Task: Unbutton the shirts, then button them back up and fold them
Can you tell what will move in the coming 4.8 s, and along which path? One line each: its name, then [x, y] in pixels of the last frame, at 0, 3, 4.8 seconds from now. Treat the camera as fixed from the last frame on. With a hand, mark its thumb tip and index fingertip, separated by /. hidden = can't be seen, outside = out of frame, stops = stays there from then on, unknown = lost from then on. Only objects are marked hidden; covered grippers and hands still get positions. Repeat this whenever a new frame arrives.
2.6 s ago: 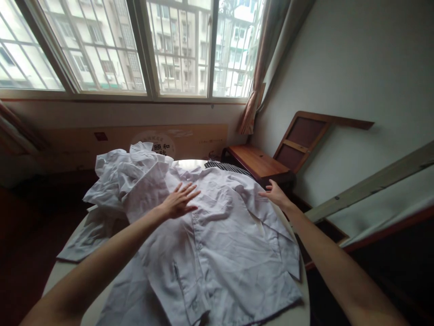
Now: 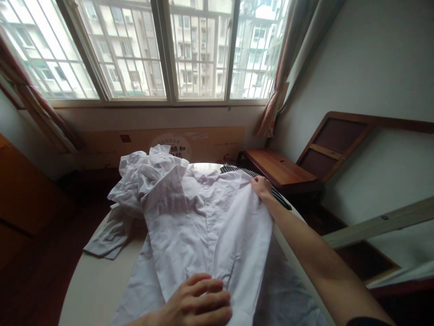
white button-up shirt: [214, 237] [214, 233] [233, 264]
left hand: [220, 325]/[234, 316] [206, 204]/[204, 193] [271, 210]/[255, 195]

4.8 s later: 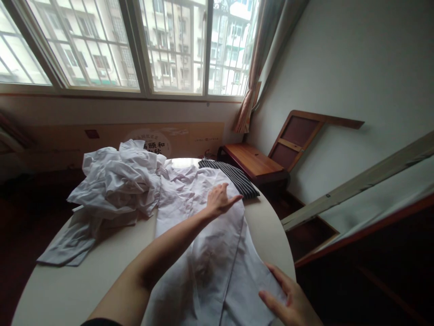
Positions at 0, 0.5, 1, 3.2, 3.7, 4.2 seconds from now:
white button-up shirt: [207, 249] [190, 238] [184, 227] hidden [172, 280] [184, 245]
left hand: [240, 197]/[228, 186] [203, 182]/[206, 180] [182, 185]/[185, 179] unknown

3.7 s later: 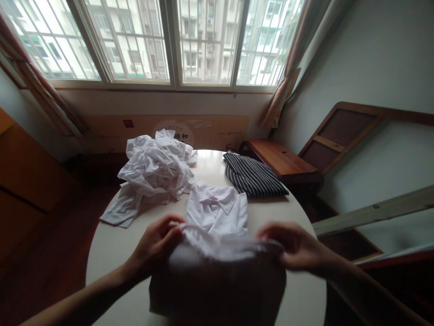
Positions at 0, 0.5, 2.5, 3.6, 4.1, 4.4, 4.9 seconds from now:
white button-up shirt: [217, 249] [215, 227] [260, 167] [255, 173] stops
white button-up shirt: [153, 174] [153, 174] [153, 174] hidden [172, 189] [174, 199] [189, 206]
left hand: [184, 228]/[185, 227] [210, 194]/[209, 181] [243, 184]/[233, 170] unknown
right hand: [271, 263]/[256, 243] [225, 199]/[229, 185] [280, 167]/[285, 161] [235, 185]/[241, 179] [210, 191]/[219, 179] [196, 190]/[197, 191] [260, 227]/[257, 224]

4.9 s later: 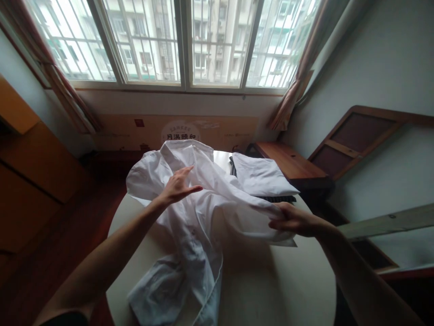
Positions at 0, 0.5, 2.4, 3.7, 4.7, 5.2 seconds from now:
white button-up shirt: [200, 204] [212, 216] [225, 199] [214, 203] [217, 226] [217, 217]
left hand: [201, 190]/[194, 170] [185, 200]/[186, 194] [193, 118]/[185, 124] unknown
right hand: [271, 228]/[267, 225] [378, 246]/[331, 240] [258, 144]/[264, 134] [357, 200]/[345, 191] outside unknown

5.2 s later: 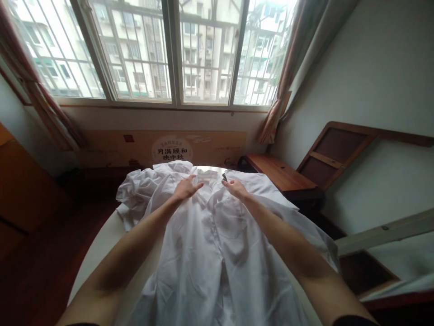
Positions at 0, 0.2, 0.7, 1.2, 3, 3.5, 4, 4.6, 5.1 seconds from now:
white button-up shirt: [210, 244] [212, 241] [211, 238] [214, 245] [210, 252] [211, 248] [210, 253] stops
left hand: [201, 186]/[196, 177] [195, 187]/[197, 179] [194, 175]/[192, 176] [184, 164]/[184, 168] unknown

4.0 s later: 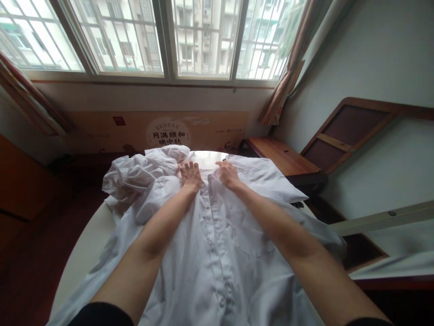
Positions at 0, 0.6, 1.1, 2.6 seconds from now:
left hand: [197, 170]/[197, 164] [194, 179]/[200, 174] [204, 186]/[203, 186] [205, 181]/[206, 183]
right hand: [220, 170]/[217, 165] [221, 184]/[216, 178] [207, 187]/[211, 185] [208, 181]/[208, 182]

